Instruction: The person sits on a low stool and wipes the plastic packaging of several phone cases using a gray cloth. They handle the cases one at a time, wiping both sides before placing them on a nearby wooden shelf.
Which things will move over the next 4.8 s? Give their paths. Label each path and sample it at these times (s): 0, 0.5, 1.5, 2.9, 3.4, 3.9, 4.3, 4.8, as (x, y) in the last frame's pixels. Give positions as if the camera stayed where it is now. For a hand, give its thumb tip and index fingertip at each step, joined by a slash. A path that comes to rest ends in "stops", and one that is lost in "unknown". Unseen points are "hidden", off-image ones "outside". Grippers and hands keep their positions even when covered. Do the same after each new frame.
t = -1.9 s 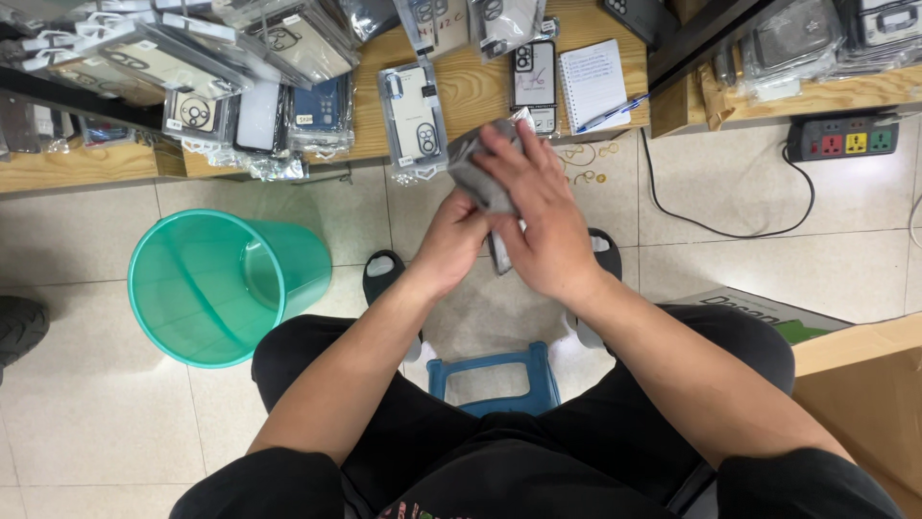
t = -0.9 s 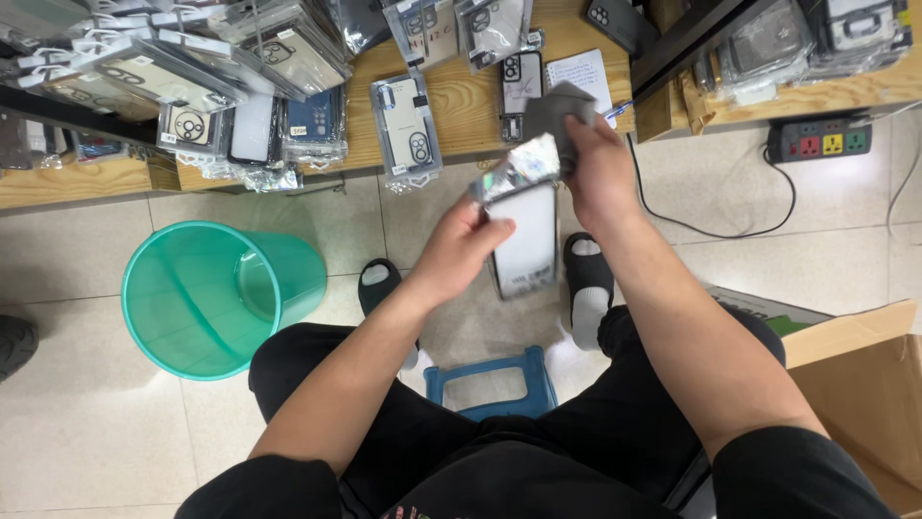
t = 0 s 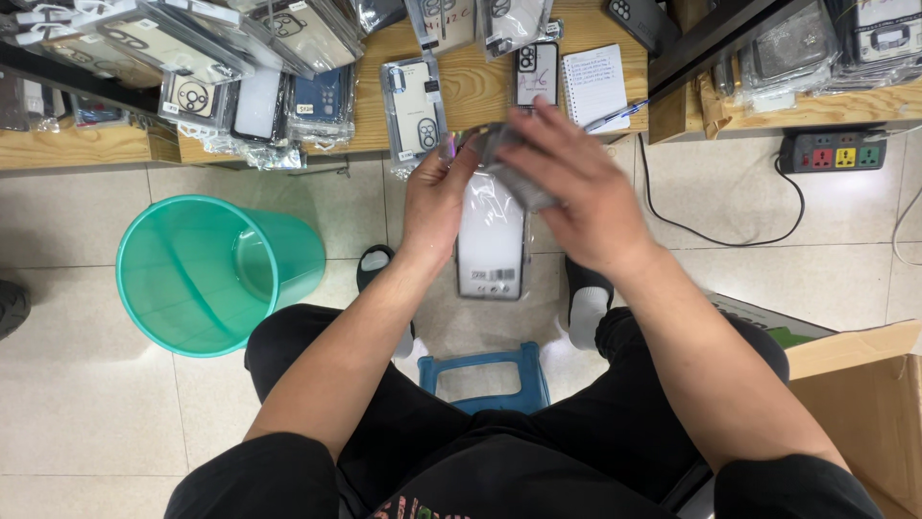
gray cloth: (516, 170) (475, 230) (582, 142) (562, 118) (486, 215) (654, 77) (481, 199) (575, 146)
phone case in clear plastic packaging: (490, 223) (433, 178) (461, 105) (472, 109) (457, 96) (548, 175) (512, 125) (492, 131)
left hand: (480, 150)/(489, 139) (397, 115)/(407, 119) (481, 148)/(483, 130) (475, 147)/(479, 109) (425, 134)/(476, 119) (494, 160)/(577, 187) (447, 135)/(541, 159) (463, 121)/(506, 120)
right hand: (515, 195)/(505, 156) (500, 261)/(455, 240) (601, 141)/(599, 113) (556, 144)/(576, 90) (500, 234)/(482, 214) (644, 132)/(680, 53) (479, 250)/(460, 191) (630, 137)/(611, 110)

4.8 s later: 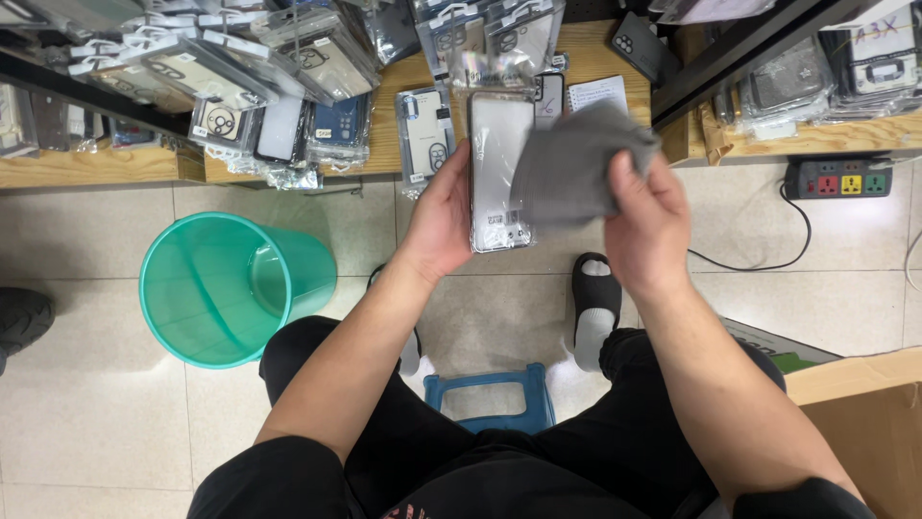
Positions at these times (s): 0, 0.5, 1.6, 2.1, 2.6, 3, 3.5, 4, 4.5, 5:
gray cloth: (576, 170) (467, 232) (591, 138) (746, 92) (763, 92) (787, 90) (772, 93) (748, 96) (589, 165) (548, 162)
phone case in clear plastic packaging: (498, 156) (479, 145) (532, 223) (552, 251) (539, 173) (540, 134) (549, 115) hidden hidden hidden
left hand: (470, 146)/(511, 145) (398, 138)/(470, 145) (511, 247)/(524, 202) (527, 227)/(569, 220) (551, 169)/(556, 167) (567, 162)/(515, 127) (573, 122)/(521, 103) (553, 236)/(530, 232) (542, 184)/(543, 161) (510, 158)/(494, 141)
right hand: (628, 162)/(609, 137) (472, 278)/(448, 229) (612, 125)/(611, 125) (830, 80)/(771, 77) (848, 79)/(776, 81) (874, 83)/(807, 78) (859, 82)/(795, 76) (814, 83)/(775, 72) (632, 154)/(602, 141) (578, 158)/(559, 142)

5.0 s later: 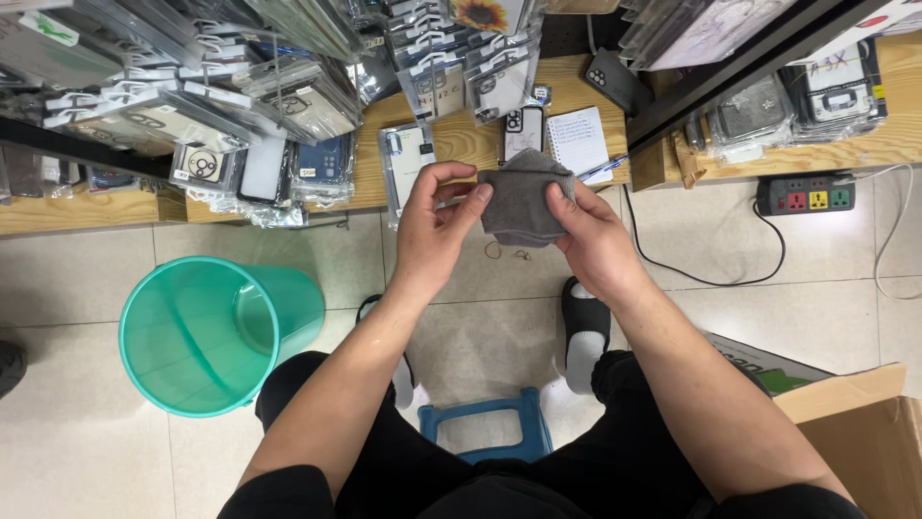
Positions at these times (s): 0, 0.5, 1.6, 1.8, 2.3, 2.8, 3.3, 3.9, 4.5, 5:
gray cloth: (526, 199) (495, 230) (463, 215) (481, 215) (581, 214) (579, 181) (505, 223) (520, 199) (484, 217) (512, 219)
left hand: (489, 198)/(472, 180) (503, 219)/(502, 211) (444, 188)/(441, 193) (466, 197)/(462, 203) (528, 268)/(524, 238) (471, 202)/(468, 200) (499, 219)/(504, 213) (501, 230)/(503, 220) (441, 212)/(441, 207) (468, 202)/(470, 204)
right hand: (555, 194)/(536, 178) (512, 239)/(523, 160) (473, 264)/(488, 204) (469, 255)/(475, 227) (643, 160)/(631, 161) (706, 147)/(692, 145) (516, 224)/(511, 215) (550, 224)/(539, 199) (538, 232)/(539, 221) (555, 192)/(560, 182)

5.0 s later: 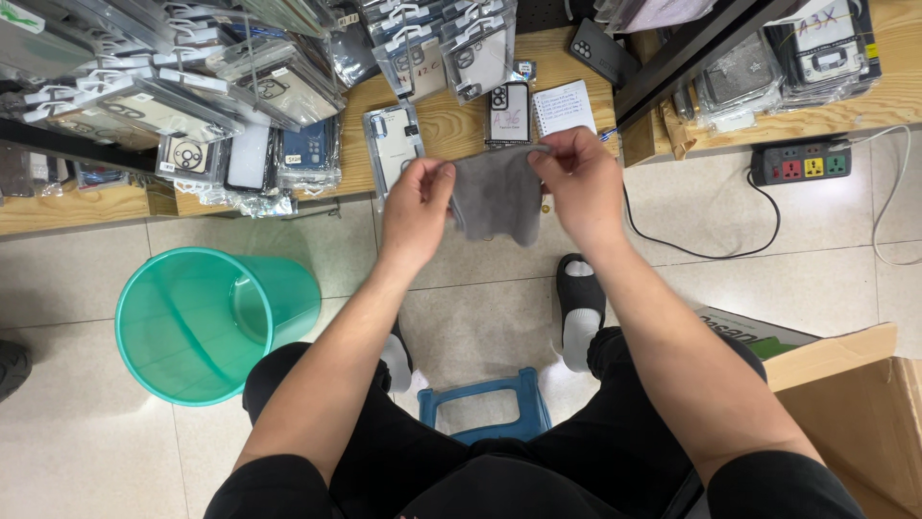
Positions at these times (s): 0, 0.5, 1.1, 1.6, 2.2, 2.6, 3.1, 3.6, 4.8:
gray cloth: (497, 193) (489, 211) (484, 168) (498, 197) (467, 183) (466, 177) (469, 229) (513, 224) (704, 491)
left hand: (452, 177)/(455, 180) (479, 195)/(483, 191) (417, 168)/(431, 161) (459, 188)/(464, 192) (456, 188)/(460, 184) (445, 180)/(443, 166) (465, 179)/(462, 170) (459, 170)/(507, 206) outside/(686, 504)
right hand: (540, 164)/(545, 154) (493, 203)/(503, 190) (549, 151)/(542, 153) (539, 152)/(547, 147) (480, 208)/(472, 179) (472, 219)/(486, 168) (489, 231)/(489, 211) (561, 222)/(545, 197) outside/(733, 450)

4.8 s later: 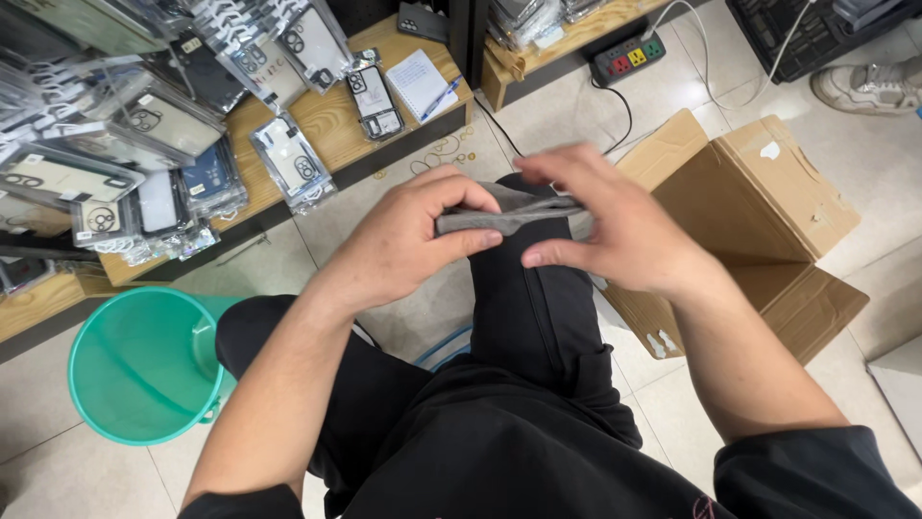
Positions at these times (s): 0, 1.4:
gray cloth: (511, 209) (526, 254)
right hand: (524, 275)/(522, 175) (561, 238)/(564, 244)

